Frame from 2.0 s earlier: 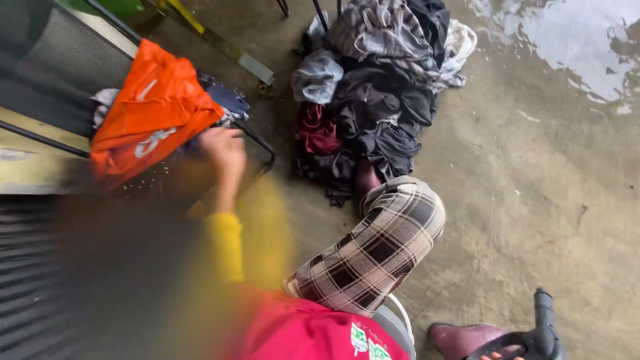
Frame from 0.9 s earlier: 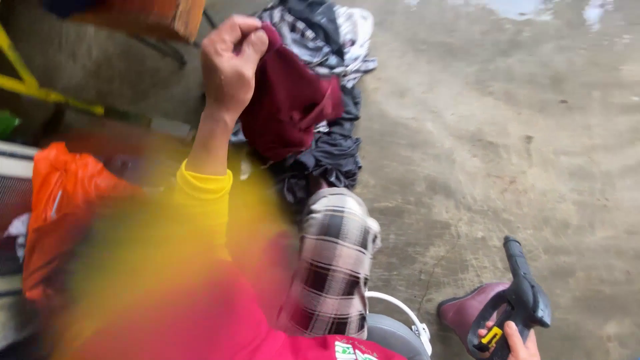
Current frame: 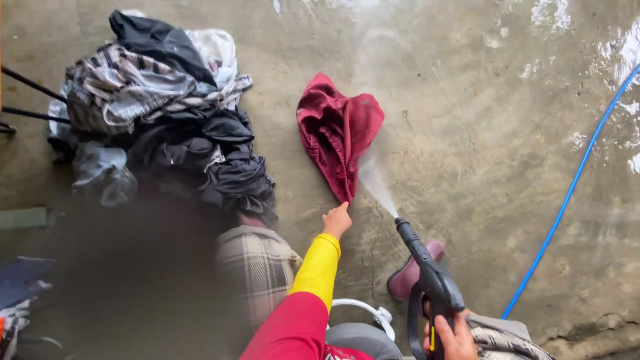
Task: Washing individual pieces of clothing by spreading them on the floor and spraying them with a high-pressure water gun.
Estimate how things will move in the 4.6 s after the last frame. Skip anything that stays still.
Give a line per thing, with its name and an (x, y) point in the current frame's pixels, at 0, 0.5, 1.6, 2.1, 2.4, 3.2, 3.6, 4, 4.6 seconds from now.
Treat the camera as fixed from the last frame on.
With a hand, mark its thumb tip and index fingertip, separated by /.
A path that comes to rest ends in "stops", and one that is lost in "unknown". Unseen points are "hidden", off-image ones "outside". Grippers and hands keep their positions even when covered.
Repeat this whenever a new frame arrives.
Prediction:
maroon satin shorts: (338, 132) (330, 131) (329, 131) (332, 132) (331, 131) (339, 184) (339, 186) (341, 184) (336, 170)
black pressure washer gun: (436, 284) (435, 277) (427, 261) (419, 256) (418, 255) (409, 260) (413, 266) (426, 269) (462, 266)
left hand: (344, 214)/(346, 202) (342, 224)/(346, 211) (341, 228)/(346, 212) (342, 226)/(346, 211) (340, 226)/(346, 211) (364, 273)/(366, 265) (356, 268)/(361, 265) (350, 222)/(349, 223) (348, 170)/(347, 171)
right hand: (441, 314)/(436, 309) (437, 314)/(431, 313) (432, 292)/(429, 289) (423, 290)/(420, 293) (421, 288)/(420, 290) (418, 292)/(418, 299) (419, 296)/(419, 301) (429, 300)/(428, 302) (461, 300)/(456, 308)

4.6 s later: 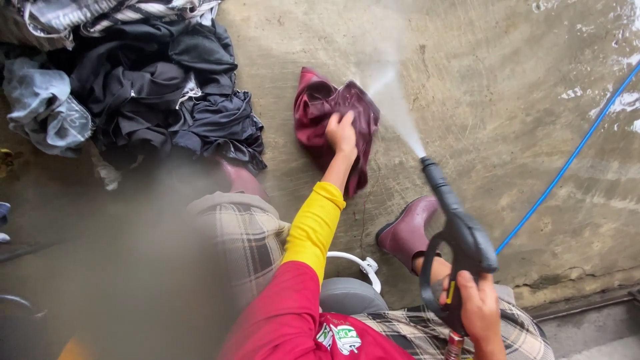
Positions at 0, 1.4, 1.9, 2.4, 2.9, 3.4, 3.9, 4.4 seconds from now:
maroon satin shorts: (336, 118) (358, 114) (358, 113) (357, 117) (356, 131) (356, 137) stops
black pressure washer gun: (465, 238) (414, 259) (427, 259) (435, 244) (424, 248) (431, 252) (454, 246) (435, 249)
left hand: (350, 119)/(348, 119) (352, 209)/(355, 188) (353, 213)/(355, 188) (351, 217)/(355, 189) (359, 234)/(362, 211) (355, 199)/(355, 202) (328, 152)/(318, 157) (315, 153)/(308, 160)
right hand: (460, 273)/(451, 278) (419, 292)/(415, 298) (428, 292)/(422, 290) (437, 275)/(431, 271) (431, 277)/(423, 268) (435, 280)/(431, 277) (453, 275)/(448, 280) (438, 280)/(429, 273)

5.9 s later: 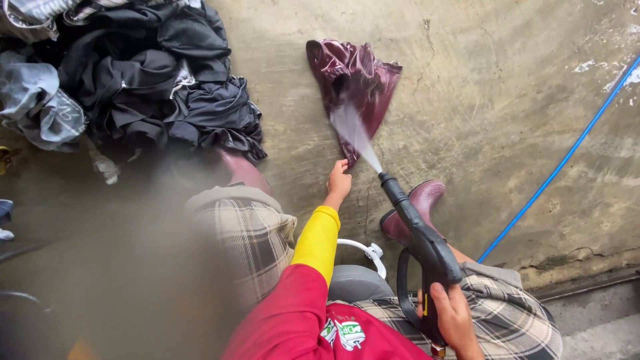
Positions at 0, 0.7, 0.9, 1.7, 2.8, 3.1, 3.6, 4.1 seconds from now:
maroon satin shorts: (353, 90) (342, 96) (345, 113) (351, 135) (344, 122) stops
black pressure washer gun: (431, 252) (450, 242) (442, 259) (431, 255) (426, 259) (438, 262) (448, 257) (482, 267)
left hand: (345, 178)/(347, 163) (350, 183)/(350, 166) (361, 203)/(365, 185) (322, 158)/(322, 160) (343, 179)/(343, 178) (334, 183)/(333, 182) (343, 138)/(341, 126) (361, 105)/(370, 102)
right hand: (434, 285)/(425, 290) (445, 277)/(431, 267) (447, 286)/(437, 290) (433, 287)/(422, 295) (431, 291)/(424, 301) (443, 292)/(429, 285) (448, 289)/(435, 295) (476, 298)/(453, 304)

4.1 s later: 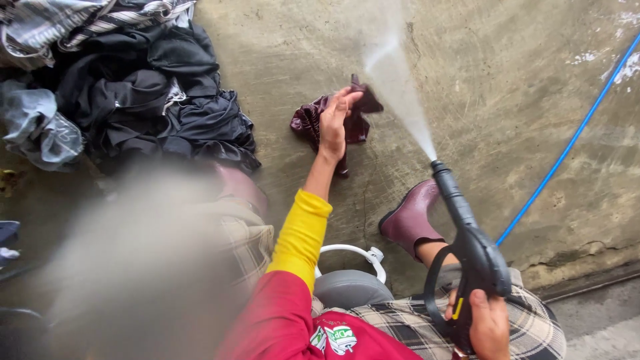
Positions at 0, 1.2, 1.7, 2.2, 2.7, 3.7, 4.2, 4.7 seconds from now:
maroon satin shorts: (332, 120) (334, 131) (334, 131) (332, 131) (332, 131) (354, 106) (326, 113) (322, 107)
black pressure washer gun: (478, 256) (419, 260) (425, 261) (421, 257) (415, 255) (494, 263) (410, 262) (418, 245)
left hand: (348, 103)/(357, 99) (343, 205)/(347, 190) (344, 209)/(347, 193) (345, 209)/(347, 193) (344, 206)/(346, 193) (330, 104)/(340, 98) (328, 173)/(324, 182) (326, 126)/(324, 133)
right hand: (473, 288)/(452, 296) (428, 289)/(423, 296) (430, 290)/(424, 300) (427, 285)/(420, 293) (423, 284)/(415, 298) (479, 284)/(459, 287) (410, 282)/(407, 289) (411, 251)/(404, 248)

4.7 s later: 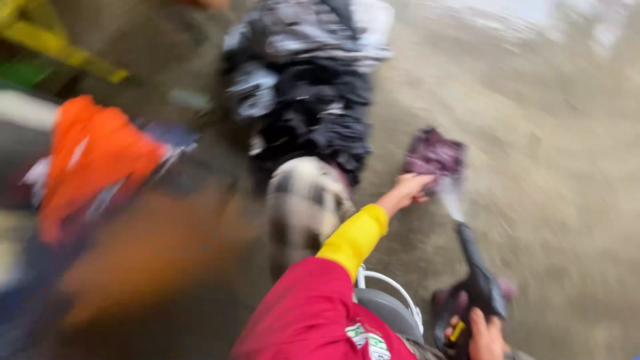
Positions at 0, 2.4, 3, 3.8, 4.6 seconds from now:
black pressure washer gun: (481, 288) (447, 280) (442, 285) (442, 285) (449, 264)
grey and black shirt: (253, 92) hidden (637, 239) (537, 203) (457, 141)
right hand: (465, 306)/(458, 304) (432, 276)/(443, 266) outside outside (429, 264)/(448, 262)

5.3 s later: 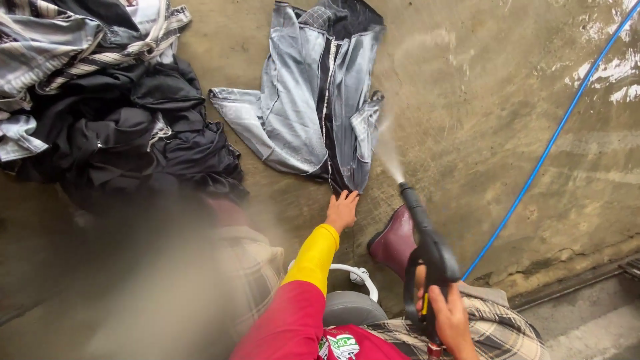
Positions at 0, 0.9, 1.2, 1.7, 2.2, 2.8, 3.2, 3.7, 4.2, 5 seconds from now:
black pressure washer gun: (434, 254) (434, 250) (397, 253) (388, 254) (369, 262) (413, 246) (417, 239) (415, 250) (421, 243) (383, 243)
grey and black shirt: (318, 98) (319, 103) (317, 101) (319, 104) (322, 105) (317, 104) (320, 111) (325, 122) (316, 129) (315, 121)
left hand: (356, 219)/(358, 197) (349, 219)/(356, 203) (348, 218)/(355, 203) (349, 221)/(353, 208) (358, 220)/(357, 203) (348, 223)/(355, 204) (356, 240)/(355, 212) (358, 250)/(355, 228) (354, 246)/(356, 226) (352, 247)/(356, 227)
right hand: (436, 285)/(425, 290) (434, 284)/(420, 290) (408, 283)/(409, 291) (401, 284)/(398, 298) (382, 291)/(383, 304) (419, 279)/(404, 292) (422, 269)/(419, 275) (423, 277)/(420, 285) (429, 269)/(413, 282) (394, 272)/(390, 287)

